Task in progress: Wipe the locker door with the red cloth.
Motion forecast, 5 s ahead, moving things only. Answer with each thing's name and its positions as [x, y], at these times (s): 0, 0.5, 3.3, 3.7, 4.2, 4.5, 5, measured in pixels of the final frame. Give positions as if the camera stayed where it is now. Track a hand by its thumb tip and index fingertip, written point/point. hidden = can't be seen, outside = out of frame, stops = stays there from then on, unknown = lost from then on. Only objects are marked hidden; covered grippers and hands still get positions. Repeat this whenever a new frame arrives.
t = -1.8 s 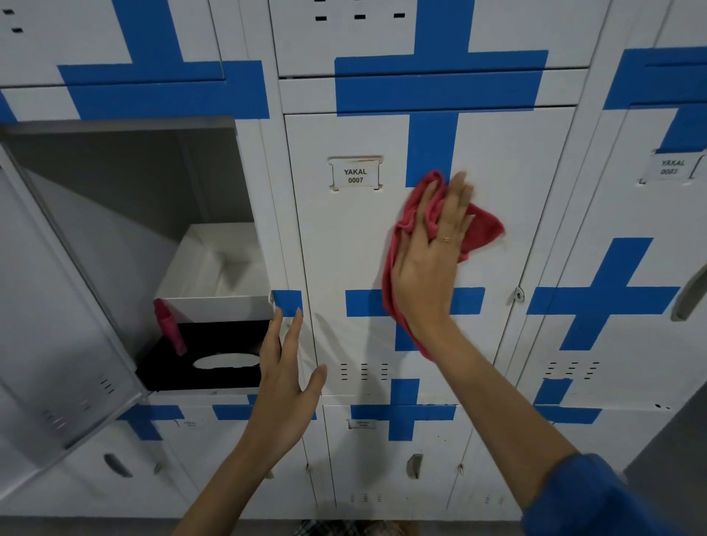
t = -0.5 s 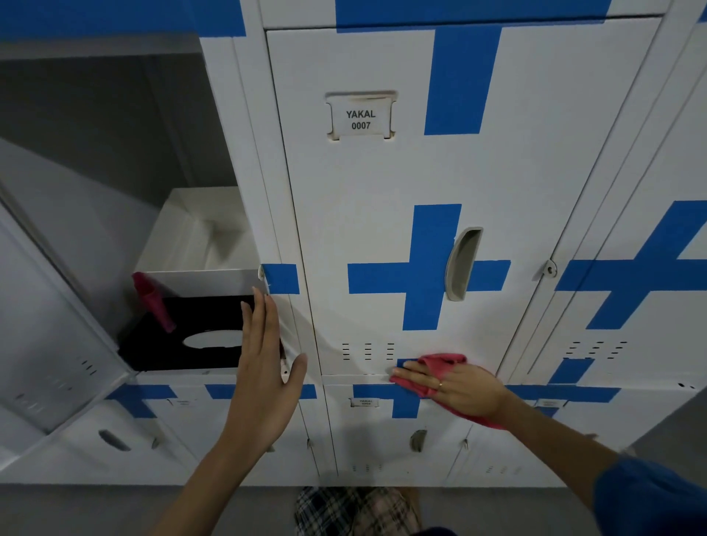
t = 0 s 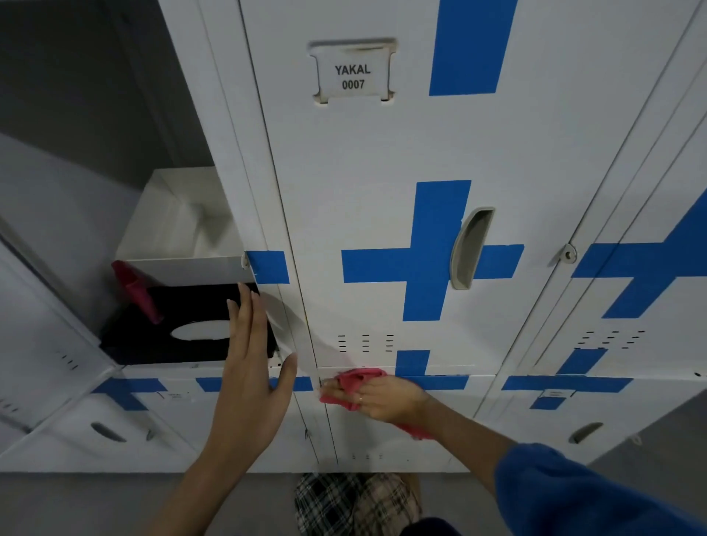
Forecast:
red cloth: [370, 398] [476, 393] [443, 445] [469, 408] [427, 354] [381, 333] [494, 204]
left hand: [294, 352]/[255, 292] [295, 353]/[252, 292] [308, 360]/[271, 315] [292, 370]/[251, 314] [288, 375]/[244, 307] [294, 350]/[256, 277] [294, 326]/[260, 255]
right hand: [385, 405]/[332, 383] [497, 429]/[439, 377] [445, 468]/[413, 439] [481, 436]/[447, 371] [418, 336]/[411, 301] [373, 312]/[344, 278] [511, 163]/[519, 88]

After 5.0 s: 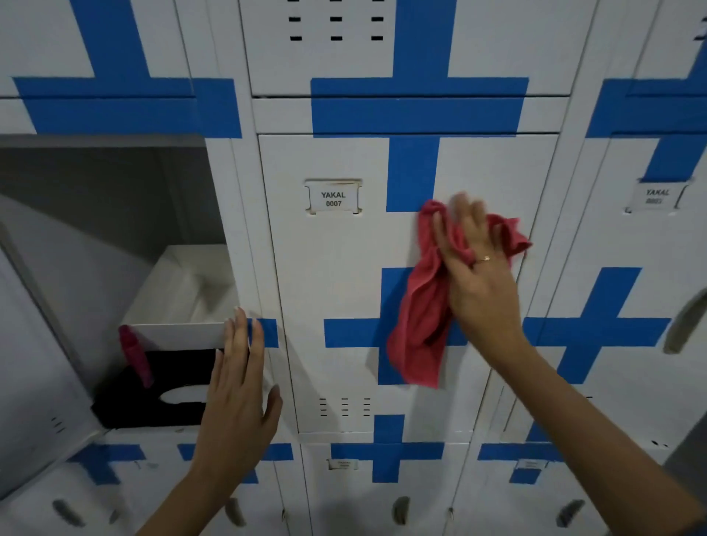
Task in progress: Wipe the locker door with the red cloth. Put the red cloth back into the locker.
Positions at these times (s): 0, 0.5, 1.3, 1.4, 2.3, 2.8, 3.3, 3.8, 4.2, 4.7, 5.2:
red cloth: [440, 285] [425, 263] [394, 396] [397, 411] [370, 445] [356, 455] [300, 520] [289, 497] [253, 480] [255, 467] [244, 498]
left hand: [279, 386]/[255, 322] [283, 382]/[258, 319] [322, 403]/[309, 334] [330, 418]/[317, 351] [362, 433]/[357, 402] [320, 414]/[327, 403] [297, 436]/[293, 419] [246, 425]/[255, 425] [171, 393]/[189, 381] [147, 388]/[158, 404] [109, 471]/[125, 436]
right hand: [451, 255]/[447, 209] [418, 224]/[433, 176] [375, 398]/[347, 359] [388, 419]/[354, 379] [357, 397]/[353, 360] [353, 412]/[355, 390] [349, 421]/[373, 437] outside/[368, 524] [364, 435]/[355, 431] [350, 383]/[348, 399] [310, 492]/[306, 438]

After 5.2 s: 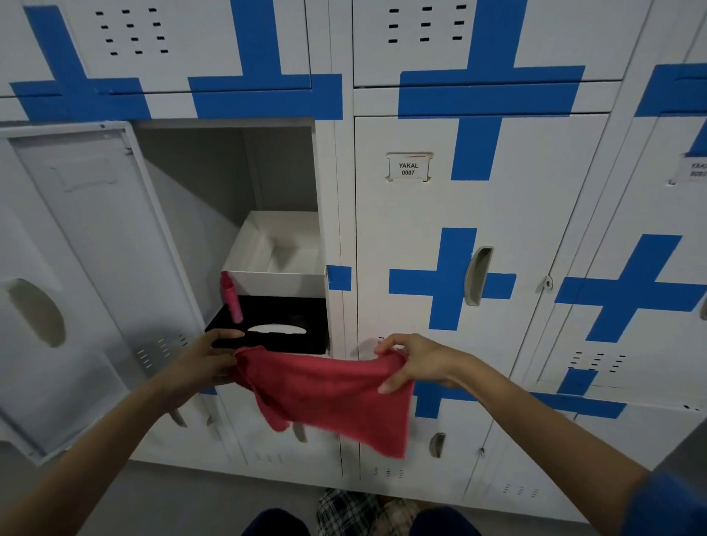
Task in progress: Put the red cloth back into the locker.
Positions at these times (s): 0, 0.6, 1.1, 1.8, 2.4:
red cloth: [329, 392] [292, 376] [271, 350] [269, 334] [277, 347]
left hand: [238, 362]/[245, 342] [187, 337]/[205, 330] [184, 309]/[189, 303] [250, 351]/[235, 309] [251, 347]/[248, 315]
right hand: [379, 392]/[372, 359] [347, 343]/[356, 332] [331, 315]/[340, 316] [291, 349]/[313, 310] [302, 359]/[299, 318]

